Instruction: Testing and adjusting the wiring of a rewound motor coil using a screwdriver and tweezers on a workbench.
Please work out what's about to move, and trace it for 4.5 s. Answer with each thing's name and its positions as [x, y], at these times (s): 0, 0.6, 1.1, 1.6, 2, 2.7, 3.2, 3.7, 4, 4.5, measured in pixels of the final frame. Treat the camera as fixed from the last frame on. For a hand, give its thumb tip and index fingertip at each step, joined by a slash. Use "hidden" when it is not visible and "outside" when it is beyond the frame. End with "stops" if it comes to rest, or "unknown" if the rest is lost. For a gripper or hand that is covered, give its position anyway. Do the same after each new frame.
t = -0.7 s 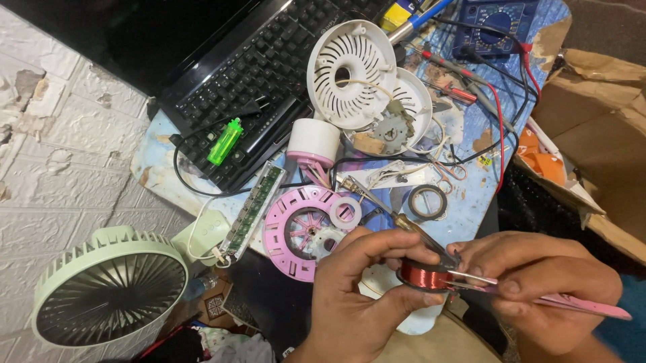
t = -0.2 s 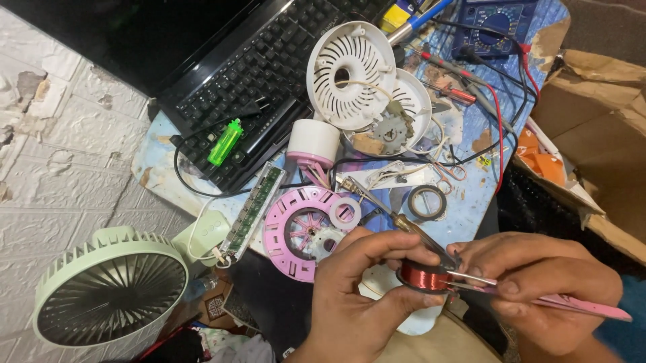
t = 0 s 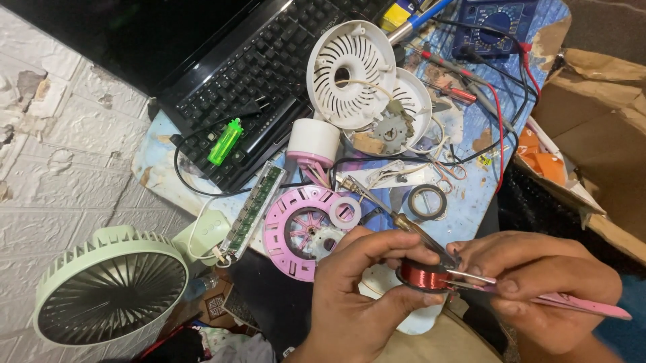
pink tweezers: [538, 298] [533, 306] [528, 313] [526, 316] [525, 313] stops
right hand: [499, 301]/[500, 289] [494, 300]/[496, 292] [485, 307]/[493, 302] stops

